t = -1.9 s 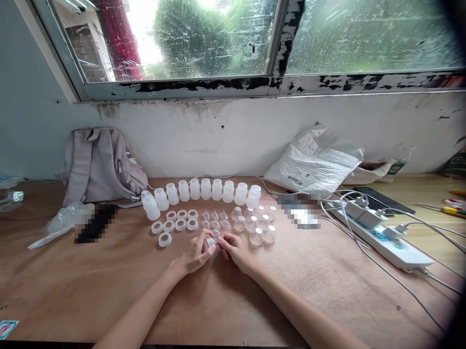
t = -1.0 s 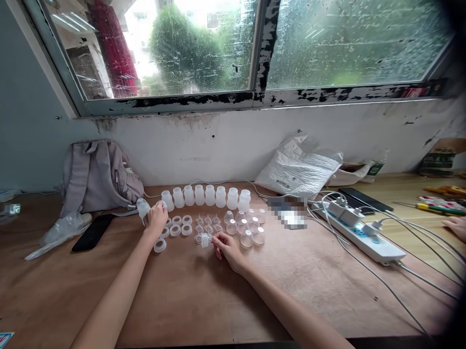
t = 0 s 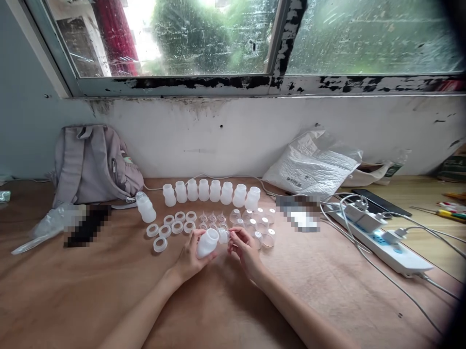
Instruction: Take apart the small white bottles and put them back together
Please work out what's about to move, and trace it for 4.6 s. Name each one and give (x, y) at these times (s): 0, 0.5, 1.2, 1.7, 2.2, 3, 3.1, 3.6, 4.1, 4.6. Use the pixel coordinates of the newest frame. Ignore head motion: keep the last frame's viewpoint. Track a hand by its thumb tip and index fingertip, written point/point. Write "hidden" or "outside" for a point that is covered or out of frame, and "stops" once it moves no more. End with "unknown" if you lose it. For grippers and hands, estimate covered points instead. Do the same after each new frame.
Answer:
small white bottle: (207, 243) (207, 246) (206, 249) (205, 247) (202, 251) (205, 257) (205, 257) (208, 261) (210, 266) (213, 256)
white screw ring with clear teat: (224, 236) (223, 239) (222, 241) (221, 239) (220, 241) (220, 242) (220, 243) (221, 247) (225, 246) (224, 244)
left hand: (214, 254)/(208, 233) (212, 256)/(213, 236) (211, 258)/(213, 239) (211, 253)/(211, 240) (209, 253)/(210, 240) (211, 251)/(217, 247) (213, 253)/(216, 246) (218, 267)/(220, 253) (214, 258)/(223, 263) (224, 266)/(224, 251)
right hand: (233, 232)/(231, 233) (233, 232)/(233, 235) (231, 232)/(237, 243) (231, 233)/(233, 239) (231, 235)/(229, 235) (228, 244)/(223, 232) (225, 245)/(221, 236) (222, 248)/(218, 239) (231, 250)/(218, 234) (226, 247)/(218, 236)

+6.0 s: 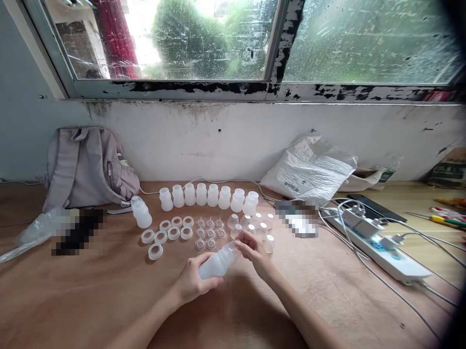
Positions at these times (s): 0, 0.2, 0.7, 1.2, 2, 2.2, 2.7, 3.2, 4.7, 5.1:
small white bottle: (213, 268) (214, 271) (212, 268) (206, 266) (210, 263) (209, 249) (204, 252) (205, 275) (153, 208) (150, 202)
white screw ring with clear teat: (226, 255) (229, 261) (226, 261) (222, 261) (224, 255) (222, 237) (207, 238) (204, 245) (149, 194) (149, 193)
clear dome cap: (232, 250) (234, 258) (231, 257) (230, 255) (227, 251) (224, 234) (207, 234) (204, 240) (148, 189) (148, 189)
left hand: (223, 282)/(222, 263) (223, 286)/(223, 266) (221, 285)/(222, 270) (214, 285)/(216, 270) (216, 276)/(215, 247) (212, 261)/(207, 237) (209, 261)/(200, 241) (207, 244)/(202, 227) (152, 190)/(150, 186) (163, 205)/(164, 200)
right hand: (235, 242)/(240, 248) (236, 247)/(237, 254) (233, 245)/(233, 256) unknown

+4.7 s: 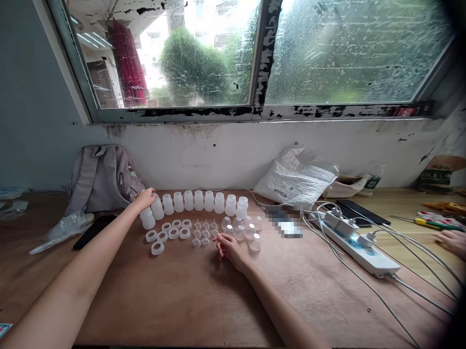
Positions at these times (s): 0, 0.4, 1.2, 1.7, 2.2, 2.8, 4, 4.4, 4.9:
white screw ring: (173, 234) (173, 234) (185, 240) (195, 247) (201, 255) (201, 255) (212, 238) (209, 241) (209, 246)
left hand: (156, 195)/(155, 192) (166, 207)/(167, 204) (187, 244)/(187, 243) (196, 251)/(198, 242) (205, 262)/(208, 251) (206, 261)/(206, 250) (207, 234)/(209, 234) (208, 237)/(212, 241) (208, 239)/(212, 246)
right hand: (219, 234)/(215, 240) (218, 235)/(215, 241) (206, 242)/(206, 240) (208, 255)/(201, 244) (211, 246)/(207, 238) (212, 245)/(207, 241) (213, 234)/(215, 239) (210, 237)/(211, 241) (211, 241)/(215, 246)

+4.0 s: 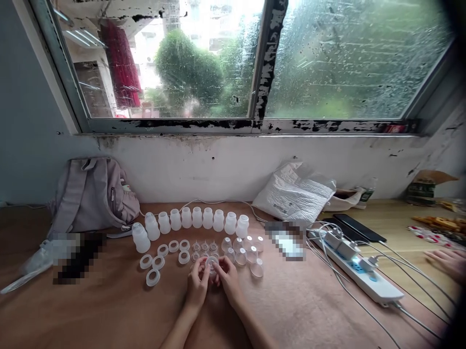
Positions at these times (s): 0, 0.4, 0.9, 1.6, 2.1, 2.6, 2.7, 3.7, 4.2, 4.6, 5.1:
white screw ring: (212, 265) (209, 269) (209, 274) (208, 269) (208, 271) (213, 273) (213, 273) (205, 267) (204, 271) (214, 258) (216, 252)
clear silicone teat: (212, 263) (209, 268) (209, 272) (208, 272) (208, 273) (213, 275) (213, 275) (206, 270) (207, 271) (218, 257) (220, 251)
small white bottle: (165, 223) (165, 223) (165, 223) (165, 223) (165, 223) (165, 223) (165, 223) (165, 223) (165, 223) (164, 219) (172, 238)
left hand: (207, 262)/(209, 259) (208, 265)/(212, 268) (208, 268)/(212, 274) (206, 269)/(210, 266) (207, 270)/(210, 272) (210, 279)/(215, 268) (210, 279)/(215, 268) (203, 263)/(209, 273) (203, 264)/(206, 274) (169, 222)/(167, 216) (172, 244)/(172, 240)
right hand: (213, 262)/(216, 265) (211, 265)/(211, 268) (212, 268)/(216, 275) (210, 267)/(212, 270) (211, 272)/(212, 273) (216, 274)/(218, 273) (216, 273)/(218, 273) (212, 263)/(215, 274) (210, 267)/(216, 281) (223, 256)/(226, 270) (224, 255)/(225, 265)

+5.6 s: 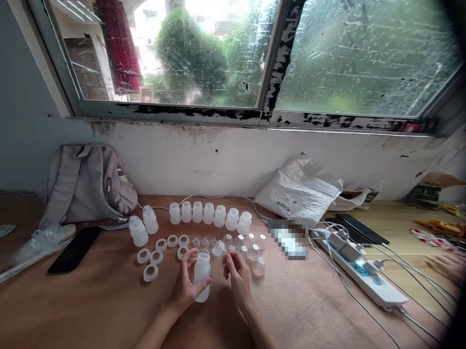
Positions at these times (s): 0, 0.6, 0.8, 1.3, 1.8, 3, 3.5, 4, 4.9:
white screw ring: (218, 249) (220, 267) (220, 269) (220, 270) (218, 268) (217, 271) (212, 265) (214, 266) (216, 268)
clear silicone teat: (223, 252) (226, 262) (225, 264) (225, 265) (224, 264) (222, 267) (216, 259) (218, 261) (219, 264)
small white bottle: (202, 278) (206, 285) (206, 286) (206, 289) (202, 283) (201, 285) stops
left hand: (207, 278)/(194, 251) (212, 289)/(211, 265) (214, 292)/(211, 268) (215, 294)/(213, 271) (210, 282)/(213, 265) (208, 282)/(212, 268) (201, 267)/(210, 266) (203, 268)/(212, 266) (205, 270)/(214, 269)
right hand: (228, 255)/(226, 259) (231, 260)/(231, 262) (231, 261)/(231, 263) (229, 261)/(229, 264) (227, 259)/(228, 261) (223, 258)/(234, 272) (221, 263)/(215, 256) (222, 259)/(217, 257) (221, 258)/(221, 264)

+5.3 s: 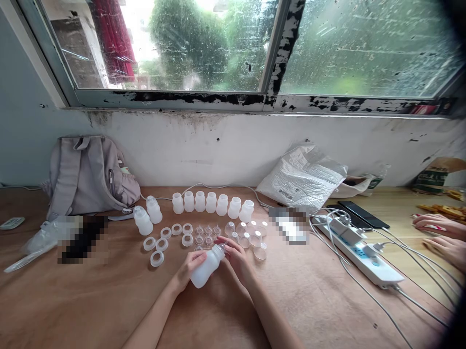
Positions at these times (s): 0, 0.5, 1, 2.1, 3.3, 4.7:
small white bottle: (205, 269) (205, 269) (204, 270) (211, 269) (209, 257) (211, 258)
clear dome cap: (234, 238) (234, 238) (234, 238) (234, 238) (229, 239) (225, 243)
left hand: (208, 253)/(217, 253) (208, 253)/(217, 253) (207, 251)/(216, 255) (221, 269)/(219, 264) (214, 263)/(209, 245) (215, 267)/(213, 248)
right hand: (226, 246)/(220, 241) (224, 246)/(220, 240) (220, 254)/(215, 243) (222, 252)/(215, 242) (226, 245)/(225, 233) (229, 243)/(227, 239)

